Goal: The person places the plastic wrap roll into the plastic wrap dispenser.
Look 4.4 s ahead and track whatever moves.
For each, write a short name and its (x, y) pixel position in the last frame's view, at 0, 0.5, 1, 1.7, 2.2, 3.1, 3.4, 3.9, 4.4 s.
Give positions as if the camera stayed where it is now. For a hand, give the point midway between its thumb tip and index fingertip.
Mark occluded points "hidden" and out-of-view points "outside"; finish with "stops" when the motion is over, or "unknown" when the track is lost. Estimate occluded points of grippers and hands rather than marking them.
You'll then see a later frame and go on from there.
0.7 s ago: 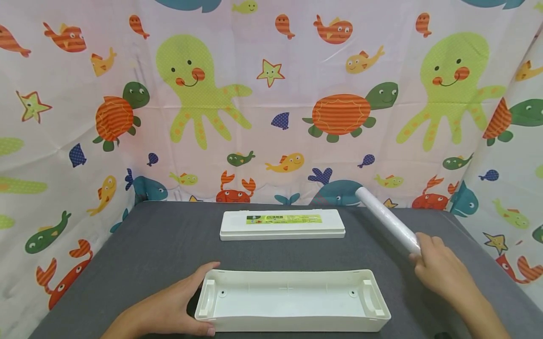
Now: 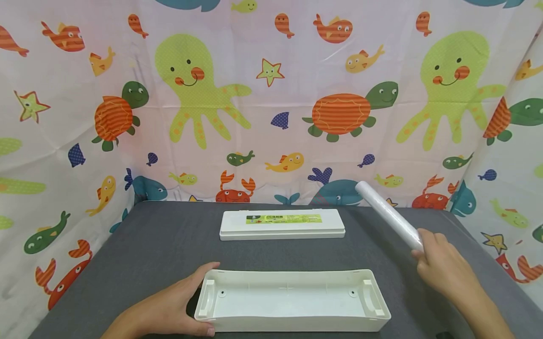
plastic wrap roll: (405, 229) (405, 226) (405, 224) (403, 222) (402, 220) (399, 217) (398, 216) (396, 215) (394, 215)
right hand: (416, 244) (417, 240) (415, 240) (413, 239) (413, 237) (411, 235) (411, 234) stops

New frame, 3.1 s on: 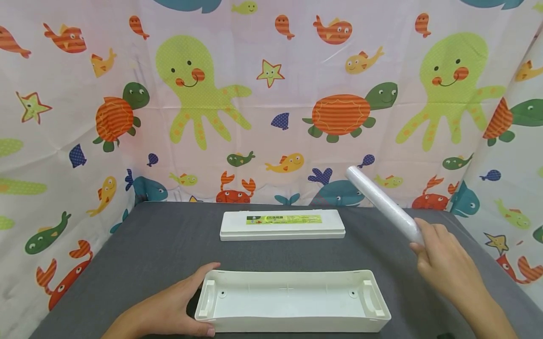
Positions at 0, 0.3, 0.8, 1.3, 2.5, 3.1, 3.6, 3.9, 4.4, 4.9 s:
plastic wrap roll: (399, 218) (398, 217) (396, 215) (394, 215) (390, 219) (387, 220) (384, 222) (383, 223) (381, 226) (376, 229)
right hand: (411, 236) (411, 235) (409, 234) (408, 233) (403, 231) (400, 232) (399, 232) (398, 233) (396, 234) (392, 236)

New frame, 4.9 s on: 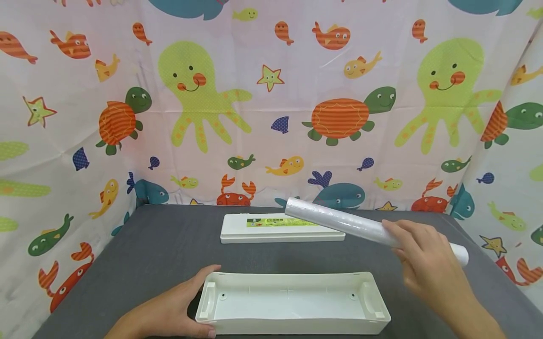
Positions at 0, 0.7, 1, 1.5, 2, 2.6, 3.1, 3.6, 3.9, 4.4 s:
plastic wrap roll: (375, 231) (369, 237) (365, 239) (360, 244) (352, 249) (341, 256) (336, 261) (331, 265) (327, 269) (322, 276)
right hand: (391, 238) (384, 239) (381, 240) (377, 245) (371, 250) (360, 256) (352, 259) (346, 263) (343, 266) (336, 274)

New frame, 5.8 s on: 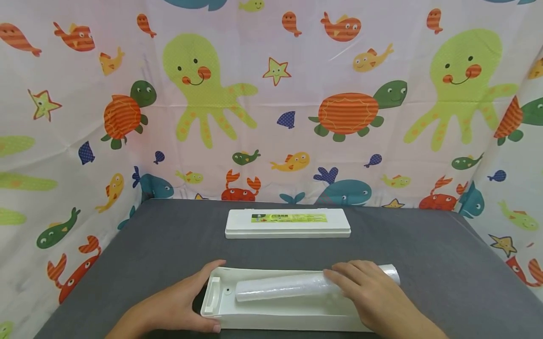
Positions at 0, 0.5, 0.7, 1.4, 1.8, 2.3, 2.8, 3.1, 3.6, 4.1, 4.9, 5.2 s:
plastic wrap roll: (317, 283) (308, 287) (304, 287) (297, 290) (296, 290) (294, 291) (294, 292) stops
left hand: (227, 285) (226, 286) (227, 286) (227, 286) (226, 285) (226, 285) (226, 285) (227, 288) (226, 291) (226, 290) (201, 267) (199, 259)
right hand: (330, 279) (325, 288) (320, 289) (313, 290) (311, 289) (312, 289) (311, 292) (313, 294) (313, 292) (313, 295) (343, 270) (361, 249)

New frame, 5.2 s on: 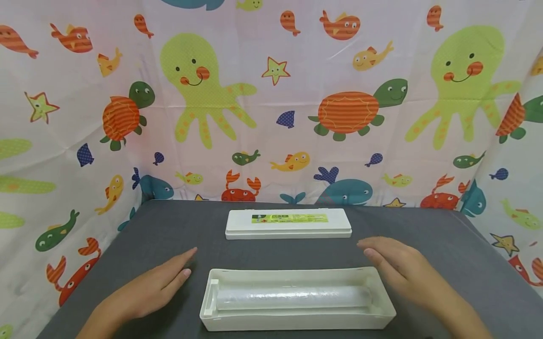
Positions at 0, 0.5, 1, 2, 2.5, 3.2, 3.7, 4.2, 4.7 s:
right hand: (362, 249) (374, 241) (374, 244) unknown

